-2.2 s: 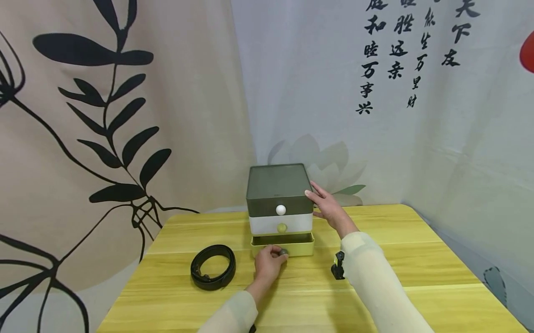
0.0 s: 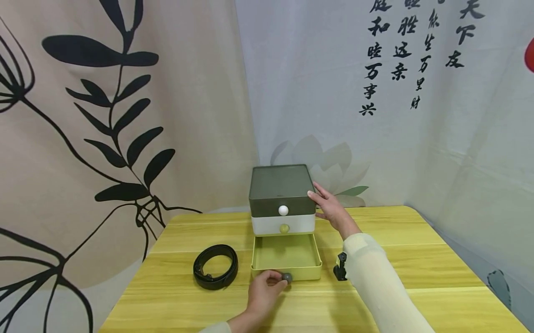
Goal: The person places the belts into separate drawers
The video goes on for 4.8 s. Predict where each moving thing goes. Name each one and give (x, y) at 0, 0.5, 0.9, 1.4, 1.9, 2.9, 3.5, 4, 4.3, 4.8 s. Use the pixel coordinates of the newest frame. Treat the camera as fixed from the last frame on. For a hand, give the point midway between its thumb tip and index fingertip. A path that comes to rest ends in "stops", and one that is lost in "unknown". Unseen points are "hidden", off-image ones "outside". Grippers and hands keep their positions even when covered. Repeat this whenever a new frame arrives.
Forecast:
coiled black belt: (215, 267) (215, 267) (215, 267) (215, 267) (215, 267) (215, 267) (216, 268) (217, 266) (219, 262) (225, 253)
left hand: (281, 279) (268, 271) (255, 258) (233, 245) (210, 240) (199, 264) (200, 274) (203, 277) (204, 274) (209, 263)

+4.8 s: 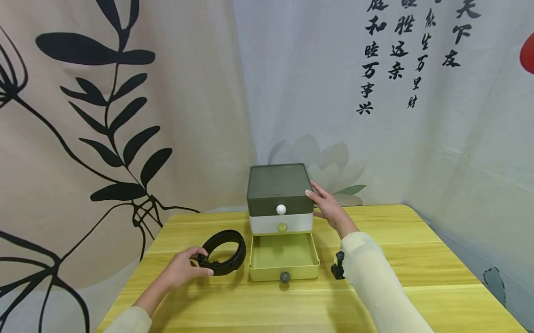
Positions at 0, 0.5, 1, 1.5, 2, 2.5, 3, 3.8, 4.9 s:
coiled black belt: (223, 253) (239, 252) (258, 253) (271, 254) (276, 254) (280, 253) (281, 250) stops
left hand: (206, 263) (220, 261) (239, 260) (252, 261) (258, 260) (263, 257) (267, 254) (266, 248) (279, 278)

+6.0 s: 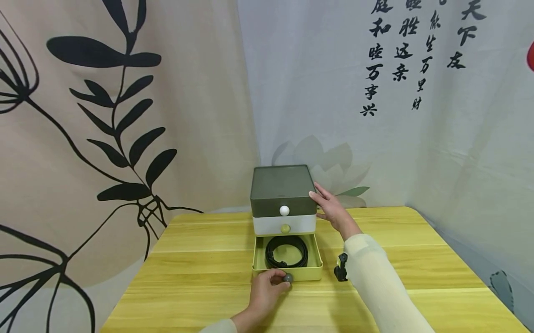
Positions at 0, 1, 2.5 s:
yellow drawer with gray knob: (287, 259) (286, 252) (284, 242)
left hand: (284, 281) (283, 264) (281, 247)

